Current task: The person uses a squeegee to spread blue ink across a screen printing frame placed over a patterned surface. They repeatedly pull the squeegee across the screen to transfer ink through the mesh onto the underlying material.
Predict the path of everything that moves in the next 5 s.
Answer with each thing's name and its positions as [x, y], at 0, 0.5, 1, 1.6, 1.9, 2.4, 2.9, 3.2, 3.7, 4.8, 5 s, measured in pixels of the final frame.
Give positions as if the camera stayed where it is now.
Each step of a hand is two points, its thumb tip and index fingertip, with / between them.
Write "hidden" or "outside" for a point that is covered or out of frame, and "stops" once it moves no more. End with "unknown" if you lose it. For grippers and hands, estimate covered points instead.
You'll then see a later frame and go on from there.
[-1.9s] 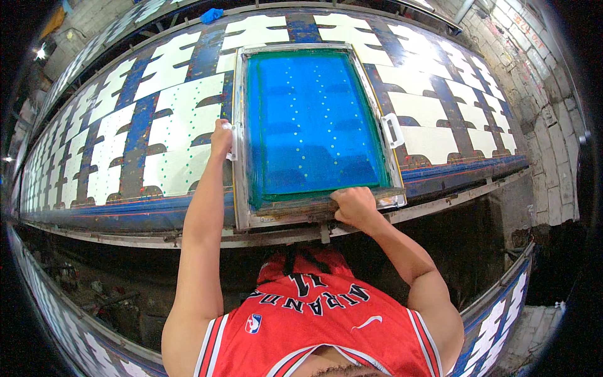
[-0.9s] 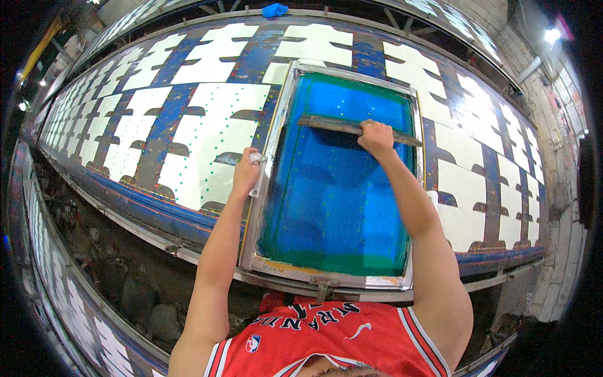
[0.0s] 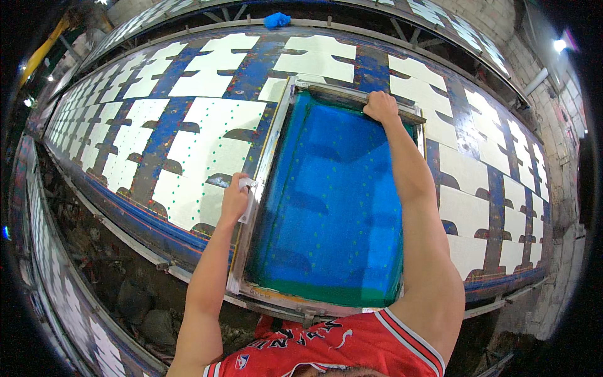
metal screen printing frame with blue mesh: [332, 190] [332, 190] [332, 190] [332, 190] [332, 190] [342, 196] [347, 190] [390, 188] [448, 206] [451, 218] [452, 218]
paint-stained wooden squeegee: [358, 102] [354, 177] [327, 285] [322, 294] [323, 295] [323, 295] [323, 293] [369, 295] [434, 295] [439, 296] [440, 296]
left hand: [245, 187]/[246, 175] [247, 182]/[248, 171] [249, 177]/[249, 165] [249, 176]/[248, 163] [245, 177]/[244, 164] [243, 179]/[238, 168] [239, 157]/[237, 146] [284, 159]/[282, 160] [378, 191]/[373, 191] [385, 206]/[381, 210] [386, 204]/[383, 208]
right hand: [371, 108]/[373, 105] [360, 186]/[363, 182] [330, 301]/[333, 288] [328, 314]/[328, 300] [365, 300]/[367, 279] [424, 242]/[428, 236] [438, 241]/[439, 232] [468, 239]/[472, 232] [498, 245]/[500, 237] [499, 249]/[498, 243] [498, 251]/[498, 243]

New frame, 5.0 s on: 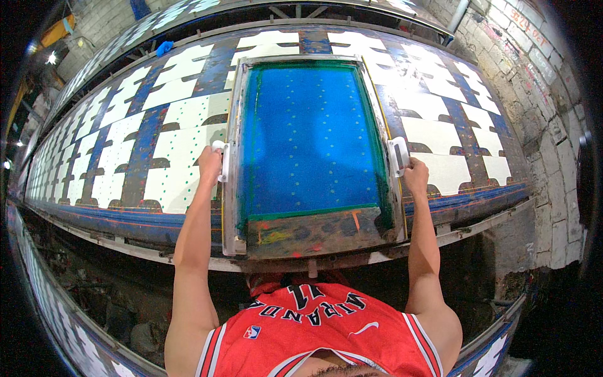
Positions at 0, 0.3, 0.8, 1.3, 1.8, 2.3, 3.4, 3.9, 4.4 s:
paint-stained wooden squeegee: [315, 234] [319, 233] [324, 233] [323, 232] [324, 232] [324, 223] [328, 189] [318, 100] [315, 67]
left hand: [218, 149]/[219, 154] [221, 149]/[221, 152] [226, 149]/[225, 154] [225, 149]/[220, 141] [229, 151]/[229, 141] [233, 150]/[232, 140] [231, 152]/[229, 143] [230, 156]/[227, 148] [229, 161]/[226, 152]
right hand: [408, 168]/[407, 160] [411, 169]/[409, 159] [412, 167]/[411, 159] [408, 170]/[410, 160] [357, 247]/[343, 230] [353, 232]/[346, 219] [339, 197]/[340, 187] [327, 105]/[329, 103] [326, 74]/[326, 71]

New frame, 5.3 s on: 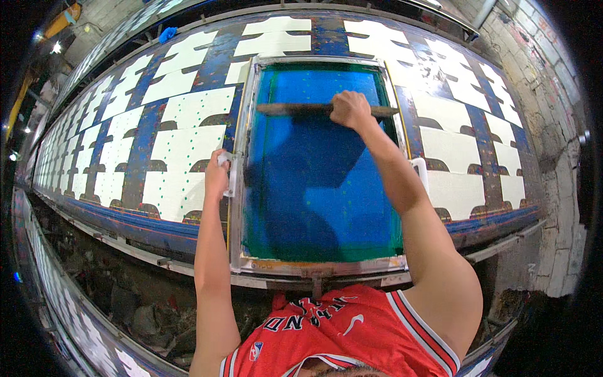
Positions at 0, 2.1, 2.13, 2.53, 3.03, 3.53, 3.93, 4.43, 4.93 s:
metal screen printing frame with blue mesh: [322, 158] [355, 151] [364, 146] [430, 150] [445, 160] [451, 165] [454, 166] [458, 166] [462, 169]
paint-stained wooden squeegee: [326, 110] [346, 246] [355, 240] [424, 233] [440, 238] [442, 240] [442, 240] [445, 239] [448, 240]
left hand: [228, 165]/[226, 154] [237, 131]/[238, 117] [245, 129]/[246, 114] [336, 135]/[333, 122] [368, 152]/[364, 139] [370, 156]/[366, 143] [373, 155]/[368, 143] [374, 156]/[370, 142] [379, 158]/[372, 146]
right hand: [337, 113]/[340, 110] [446, 176]/[449, 163] [453, 173]/[456, 160] [489, 172]/[491, 162] [491, 181]/[493, 171] [493, 187]/[494, 176] [494, 189]/[495, 179] [496, 189]/[496, 179] [496, 191]/[501, 182]

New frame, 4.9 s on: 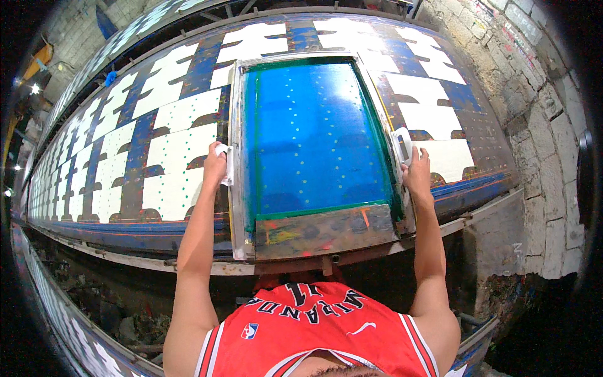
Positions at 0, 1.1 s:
paint-stained wooden squeegee: [324, 232] [323, 217]
right hand: [407, 164]/[414, 150] [356, 222]/[344, 207]

